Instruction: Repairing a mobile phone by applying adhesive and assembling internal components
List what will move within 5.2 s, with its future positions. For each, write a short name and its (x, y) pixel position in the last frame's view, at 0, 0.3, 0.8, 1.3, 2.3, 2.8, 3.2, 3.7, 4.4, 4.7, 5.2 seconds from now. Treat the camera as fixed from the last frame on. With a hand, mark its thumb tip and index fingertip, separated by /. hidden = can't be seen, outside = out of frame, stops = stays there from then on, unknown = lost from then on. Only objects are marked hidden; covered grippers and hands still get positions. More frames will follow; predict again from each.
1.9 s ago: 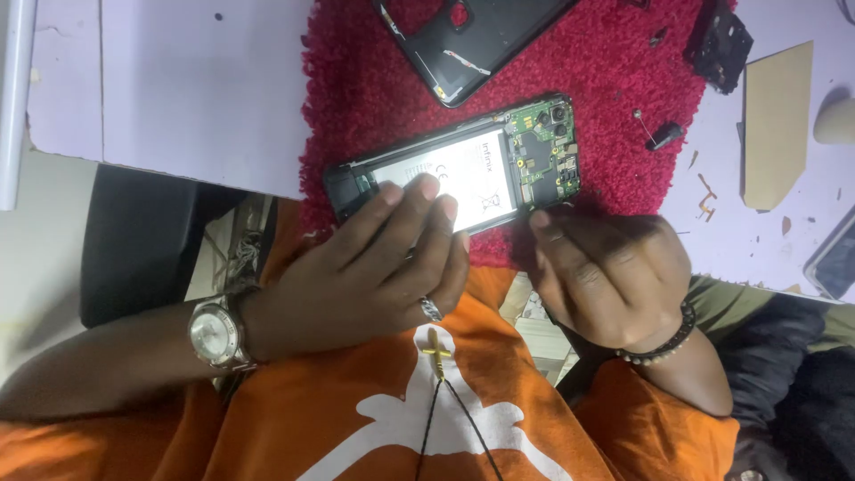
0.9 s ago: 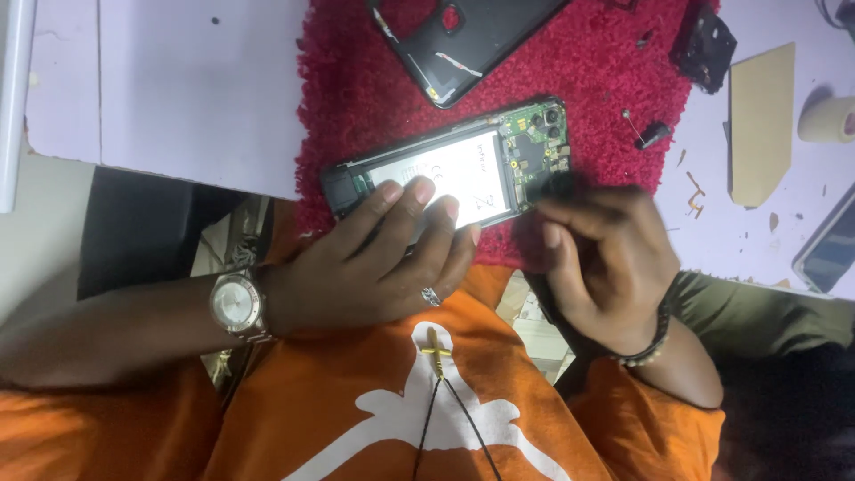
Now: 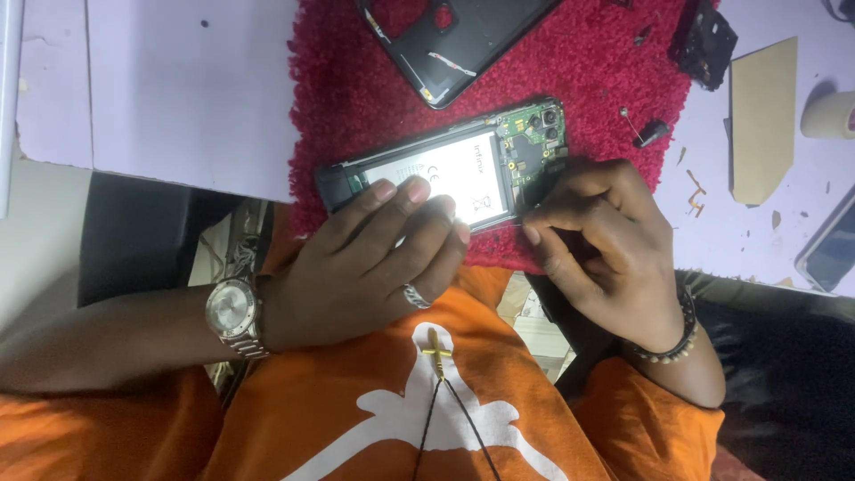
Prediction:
left hand: (462, 237)/(460, 229) (458, 239)/(467, 229) (451, 244)/(474, 225) (441, 233)/(479, 217) (434, 215)/(506, 203) (428, 208)/(505, 203) (441, 208)/(512, 201) (431, 208)/(506, 200) (444, 209)/(514, 196) stops
right hand: (537, 224)/(532, 218) (536, 222)/(531, 213) (539, 221)/(538, 203) (551, 225)/(538, 205) (561, 228)/(538, 211) (553, 233)/(530, 206) (540, 218)/(530, 202) (542, 233)/(530, 204) stops

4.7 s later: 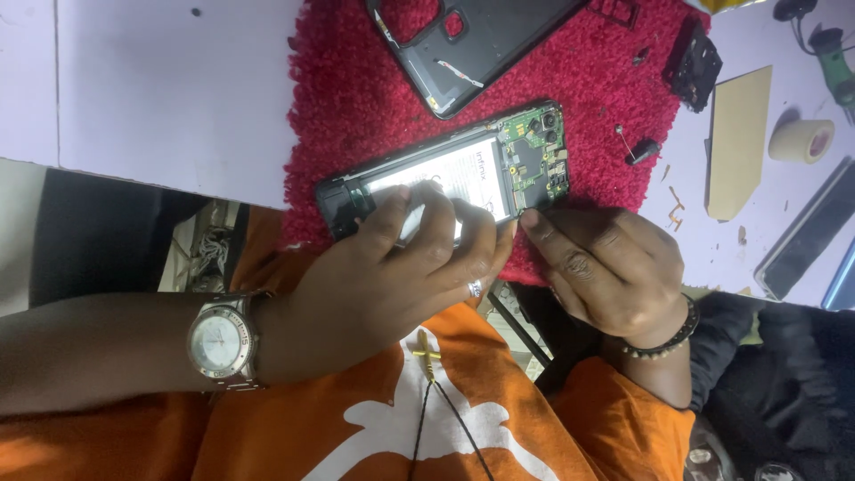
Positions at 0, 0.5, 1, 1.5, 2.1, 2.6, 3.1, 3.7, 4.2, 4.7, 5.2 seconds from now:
left hand: (436, 219)/(514, 211) (443, 220)/(518, 208) (438, 216)/(517, 207) (437, 217)/(498, 207) (436, 215)/(517, 207) (438, 215)/(514, 205) (438, 219)/(516, 207) (429, 216)/(503, 208) (433, 220)/(508, 210) (424, 220)/(504, 213) (419, 213)/(502, 209)
right hand: (545, 248)/(530, 219) (540, 245)/(529, 217) (531, 237)/(529, 215) (539, 232)/(537, 212) (535, 232)/(527, 213) (536, 231)/(534, 213) (536, 230)/(534, 212) (545, 233)/(531, 212) (546, 240)/(532, 215) (552, 238)/(531, 217) (545, 236)/(526, 214)

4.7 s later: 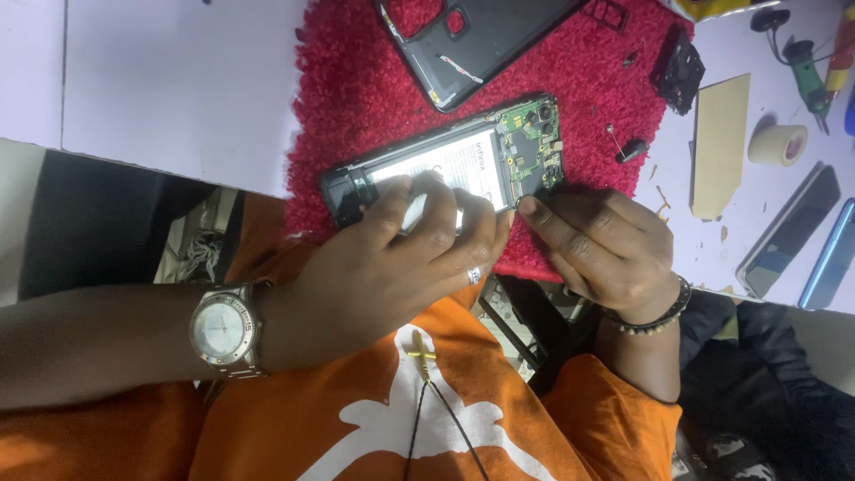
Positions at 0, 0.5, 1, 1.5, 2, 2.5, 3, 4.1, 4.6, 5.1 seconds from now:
opened smartphone with exposed battery and circuit board: (444, 166) (443, 166) (441, 166) (443, 169) (443, 168) (446, 169) (445, 169) (442, 186) (549, 193) (499, 237)
left hand: (423, 211)/(502, 203) (418, 205)/(500, 200) (431, 220)/(498, 205) (432, 218)/(502, 207) (434, 214)/(500, 203) (432, 212)/(504, 205) (438, 220)/(506, 215) (442, 252)/(437, 130) (527, 266)/(493, 151) (536, 222)/(533, 159)
right hand: (547, 229)/(527, 208) (541, 226)/(523, 206) (546, 229)/(536, 207) (542, 231)/(528, 207) (544, 238)/(525, 208) (545, 241)/(529, 211) (581, 222)/(561, 214) (502, 232)/(622, 111) (544, 258)/(613, 147) (515, 261)/(526, 192)

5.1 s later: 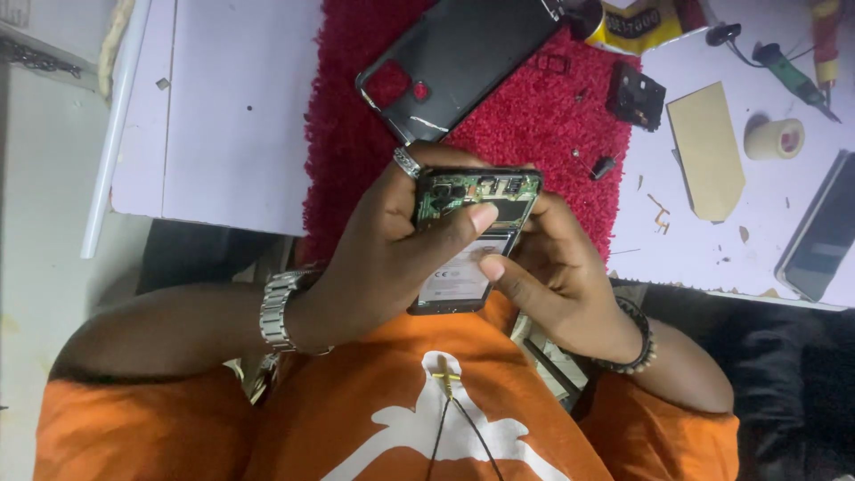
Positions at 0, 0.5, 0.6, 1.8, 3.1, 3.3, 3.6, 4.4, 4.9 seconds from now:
opened smartphone with exposed battery and circuit board: (468, 238) (463, 236) (465, 238) (482, 247) (481, 243) (479, 241) (462, 221) (484, 218) (482, 214)
left hand: (483, 217)/(479, 171) (471, 223)/(474, 180) (472, 226)/(477, 183) (477, 266)/(486, 221) (479, 263)/(487, 217) (476, 249)/(480, 198) (460, 184)/(472, 146) (456, 218)/(464, 180) (459, 230)/(468, 175)
right hand: (492, 259)/(492, 201) (520, 238)/(527, 212) (519, 239)/(528, 213) (527, 266)/(542, 232) (525, 259)/(537, 232) (522, 242)/(532, 223) (518, 210)/(521, 186) (527, 200)/(554, 147) (502, 204)/(538, 136)

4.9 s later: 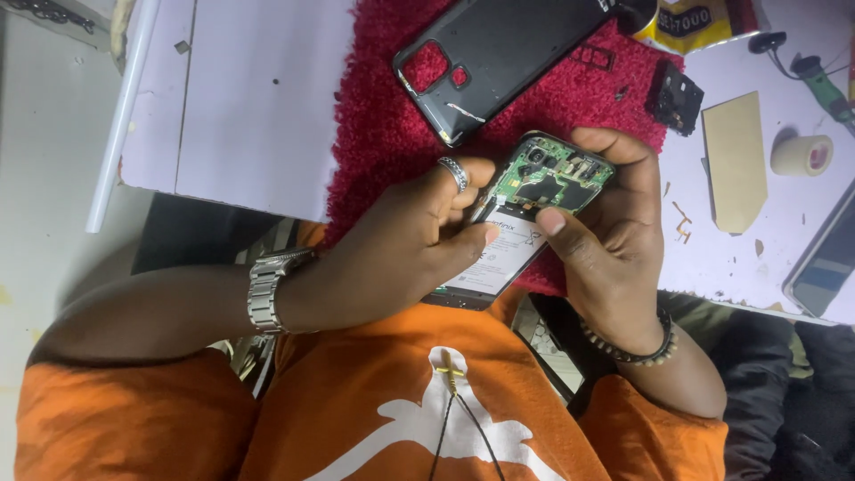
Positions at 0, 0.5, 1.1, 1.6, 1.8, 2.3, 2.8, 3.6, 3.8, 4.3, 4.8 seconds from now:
opened smartphone with exposed battery and circuit board: (518, 219) (512, 221) (511, 223) (514, 226) (513, 227) (517, 226) (518, 228) (525, 229) (517, 223) (517, 223) (522, 240)
black motherboard cover with camera lenses: (676, 98) (676, 98) (676, 98) (676, 98) (676, 98) (676, 98) (676, 98) (676, 98) (676, 98) (693, 88) (610, 185)
left hand: (494, 234)/(505, 177) (495, 234)/(511, 183) (495, 237)/(519, 193) (497, 244)/(522, 210) (496, 244)/(520, 209) (501, 235)/(514, 185) (496, 234)/(511, 181) (465, 257)/(538, 201) (465, 264)/(526, 203) (463, 269)/(521, 210) (526, 295)/(544, 171)
right hand: (543, 211)/(585, 143) (528, 214)/(571, 146) (526, 212)/(567, 149) (526, 213)/(577, 169) (526, 215)/(578, 171) (551, 202)/(576, 156) (529, 202)/(582, 161) (594, 231)/(634, 170) (581, 233)/(618, 167) (719, 113)/(711, 99) (629, 210)/(627, 221)

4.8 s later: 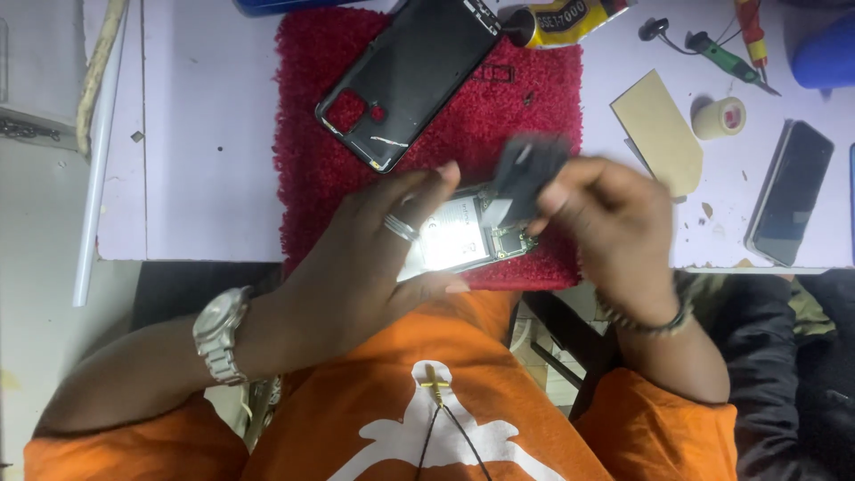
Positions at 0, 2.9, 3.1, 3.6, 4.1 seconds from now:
opened smartphone with exposed battery and circuit board: (436, 237) (433, 229) (433, 229) (435, 227) (438, 217)
black motherboard cover with camera lenses: (528, 178) (468, 228) (481, 232) (561, 208) (527, 214)
left hand: (460, 287)/(448, 174) (443, 233)/(462, 186) (457, 242)/(476, 193) (474, 271)/(483, 198) (452, 266)/(461, 248)

